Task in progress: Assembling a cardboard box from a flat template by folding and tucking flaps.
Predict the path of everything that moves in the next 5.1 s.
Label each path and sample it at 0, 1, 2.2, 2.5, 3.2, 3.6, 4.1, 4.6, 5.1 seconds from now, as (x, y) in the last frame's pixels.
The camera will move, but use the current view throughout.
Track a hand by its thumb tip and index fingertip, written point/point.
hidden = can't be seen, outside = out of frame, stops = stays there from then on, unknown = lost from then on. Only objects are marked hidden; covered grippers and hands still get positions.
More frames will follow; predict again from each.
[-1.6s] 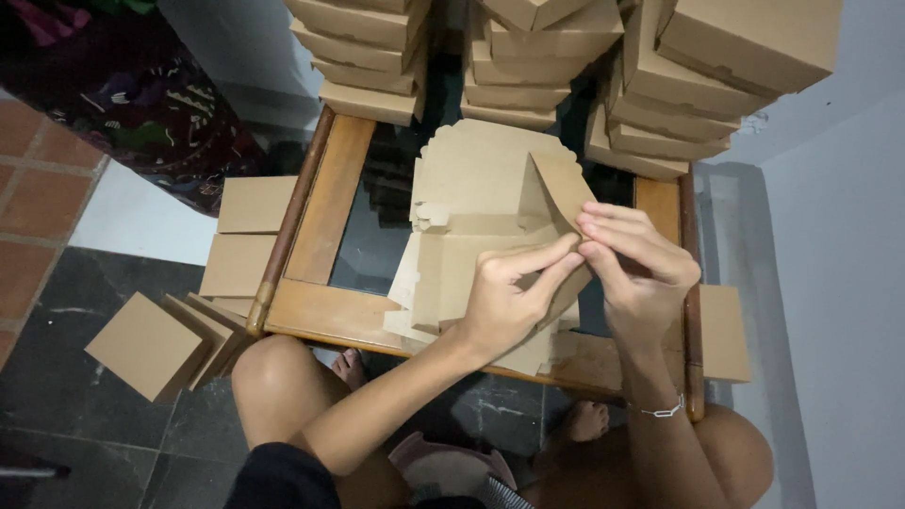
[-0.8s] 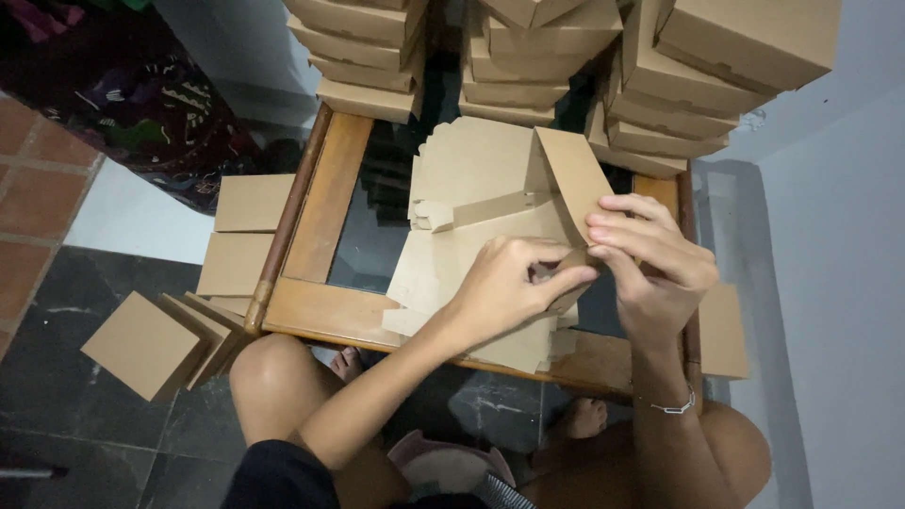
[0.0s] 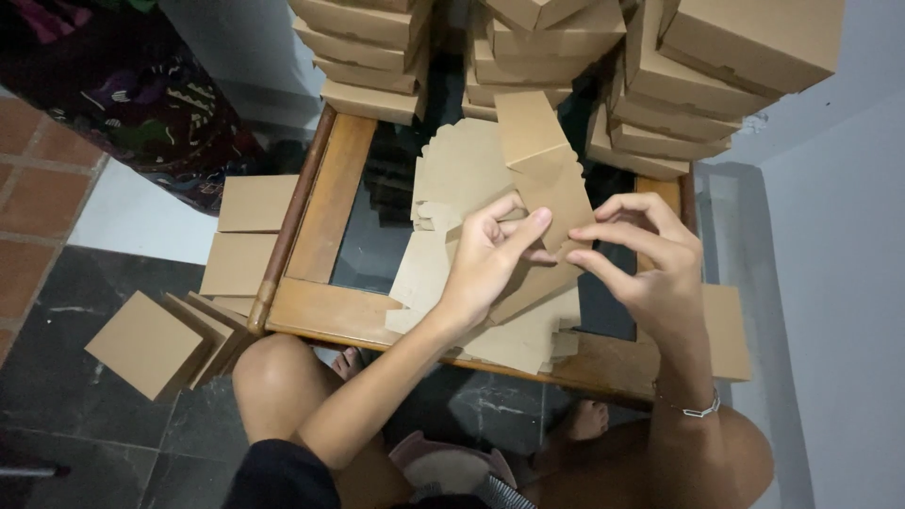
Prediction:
brown cardboard box being folded: (534, 205) (534, 185) (538, 180) (539, 180) (553, 186) (557, 188) (551, 188) (548, 192) (543, 181)
left hand: (549, 211)/(556, 206) (563, 227)/(562, 222) (566, 225)/(554, 232) (571, 225)/(558, 234) (552, 234)/(558, 210) (566, 239)/(574, 243) (569, 234)/(574, 258) (556, 243)/(568, 259) (589, 254)/(591, 262)
right hand: (565, 251)/(576, 231) (569, 239)/(588, 229) (588, 221)/(607, 226) (594, 218)/(611, 225) (626, 252)/(629, 158) (619, 264)/(612, 175) (600, 252)/(604, 184) (594, 249)/(604, 197) (576, 261)/(605, 194)

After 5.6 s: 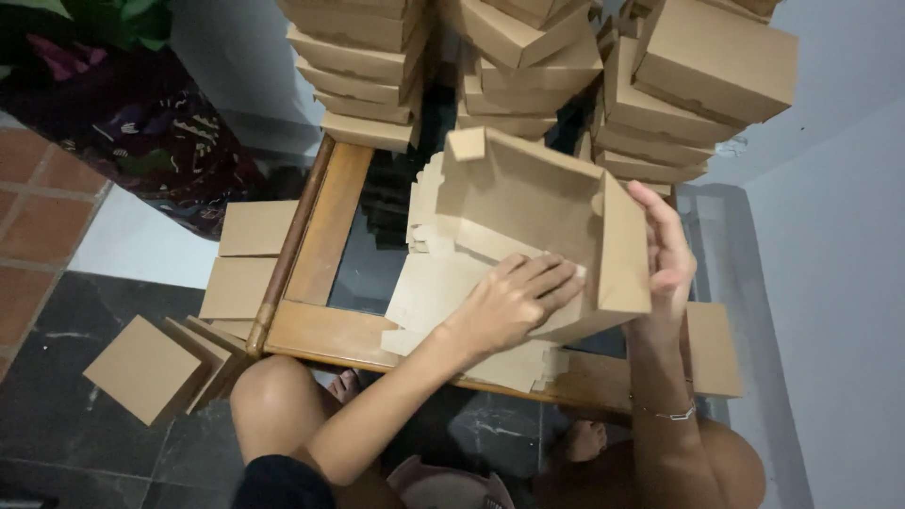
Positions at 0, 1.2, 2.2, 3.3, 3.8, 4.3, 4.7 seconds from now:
brown cardboard box being folded: (544, 233) (523, 252) (561, 244) (553, 226) (560, 217) (522, 256) (520, 258)
left hand: (570, 293)/(576, 285) (569, 330)/(546, 250) (572, 298)/(582, 246) (558, 286)/(567, 236) (560, 287)/(568, 243) (565, 264)/(569, 247) (560, 263)/(562, 234)
right hand: (688, 290)/(640, 189) (588, 241)/(603, 210) (603, 239)/(623, 243) (578, 244)/(588, 233) (607, 233)/(607, 237) (552, 255)/(559, 246) (555, 253)/(559, 243)

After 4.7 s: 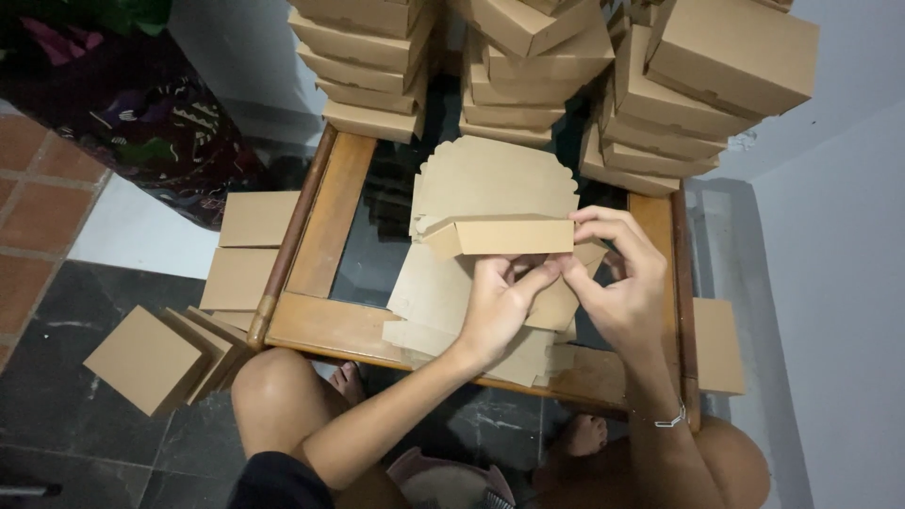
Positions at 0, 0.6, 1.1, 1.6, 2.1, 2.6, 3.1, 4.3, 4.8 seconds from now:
brown cardboard box being folded: (526, 254) (527, 257) (544, 257) (555, 265) (521, 266) (526, 265) (527, 259) (529, 250) (528, 250)
left hand: (568, 260)/(570, 230) (553, 259)/(547, 227) (549, 254)/(552, 221) (574, 271)/(575, 247) (556, 271)/(557, 236) (556, 266)/(545, 223) (555, 257)/(555, 232) (562, 271)/(554, 214) (562, 267)/(561, 224)
right hand: (562, 249)/(567, 239) (565, 251)/(570, 244) (584, 242)/(582, 223) (586, 251)/(583, 236) (559, 273)/(585, 245) (565, 252)/(589, 240) (574, 246)/(574, 232) (577, 240)/(572, 206) (569, 250)/(571, 213)

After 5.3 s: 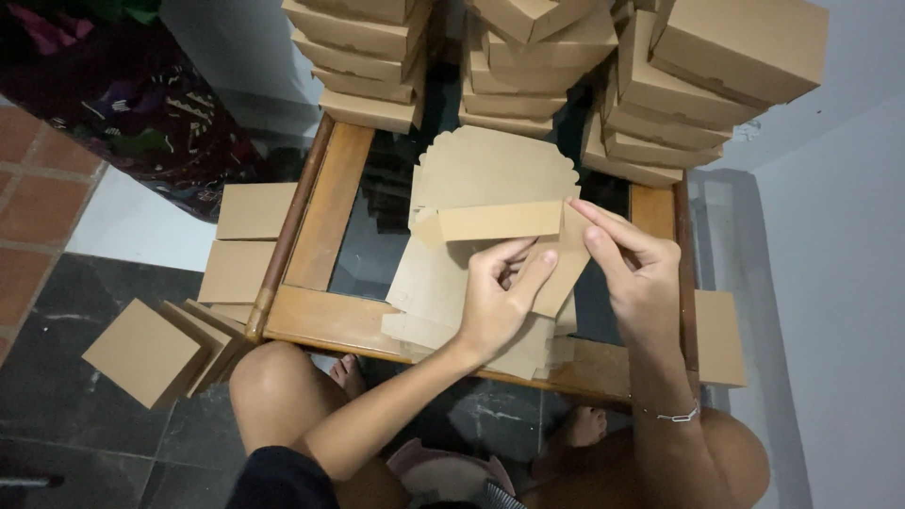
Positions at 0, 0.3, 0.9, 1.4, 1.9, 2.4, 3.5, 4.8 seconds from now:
brown cardboard box being folded: (523, 240) (513, 229) (487, 205) (474, 222) (483, 224) (475, 207) (481, 199) (488, 190)
left hand: (561, 246)/(569, 226) (559, 249)/(572, 229) (525, 264)/(531, 231) (529, 279)/(529, 251) (537, 279)/(521, 263) (515, 277)/(502, 277) (509, 229)/(510, 222) (515, 231)/(513, 230)
right hand: (586, 230)/(579, 200) (584, 232)/(583, 201) (556, 238)/(565, 222) (548, 259)/(549, 254) (516, 283)/(529, 233) (507, 270)/(525, 230) (539, 244)/(545, 229) (544, 246)/(546, 237)

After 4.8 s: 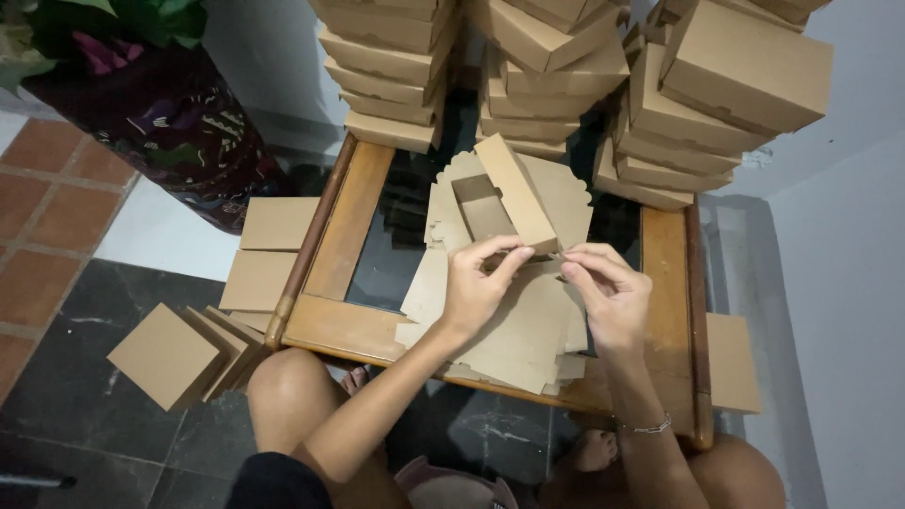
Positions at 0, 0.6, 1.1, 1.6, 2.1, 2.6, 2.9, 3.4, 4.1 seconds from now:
brown cardboard box being folded: (506, 209) (502, 213) (503, 213) (506, 212) (506, 213) (503, 218) (498, 218) (494, 224) (495, 231)
left hand: (531, 249)/(529, 248) (534, 255)/(534, 259) (537, 261)/(537, 255) (534, 256)/(530, 252) (542, 261)/(542, 250) (542, 265)/(548, 251) (541, 263)/(538, 245) (539, 265)/(537, 257) (542, 268)/(545, 256)

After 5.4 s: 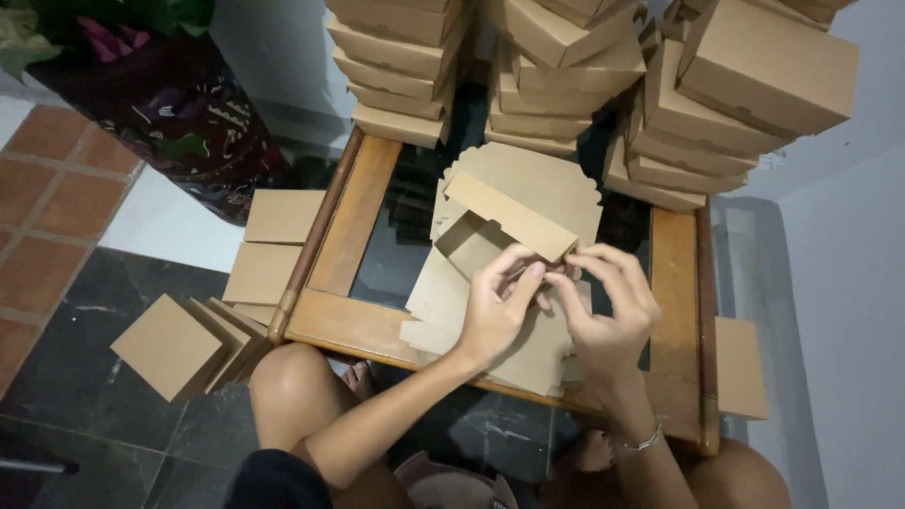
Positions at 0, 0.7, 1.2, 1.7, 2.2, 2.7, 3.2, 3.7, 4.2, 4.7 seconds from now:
brown cardboard box being folded: (503, 233) (588, 318) (549, 368) (581, 298) (578, 285) (582, 284) (583, 288) (582, 286) (567, 273) (542, 254)
left hand: (541, 268)/(557, 257) (596, 431)/(615, 401) (527, 276)/(539, 234) (507, 255)/(517, 230) (491, 257)/(501, 247) (490, 250)/(501, 246) (490, 254)/(502, 250) (488, 251)/(502, 253) (477, 247)/(487, 241) (453, 240)/(465, 237)
right hand: (553, 262)/(571, 256) (616, 258)/(612, 236) (575, 281)/(576, 247) (539, 284)/(545, 269) (517, 281)/(522, 257) (497, 291)/(493, 264) (503, 275)/(491, 267) (503, 277)/(498, 265) (509, 294)/(499, 268) (554, 304)/(542, 287)

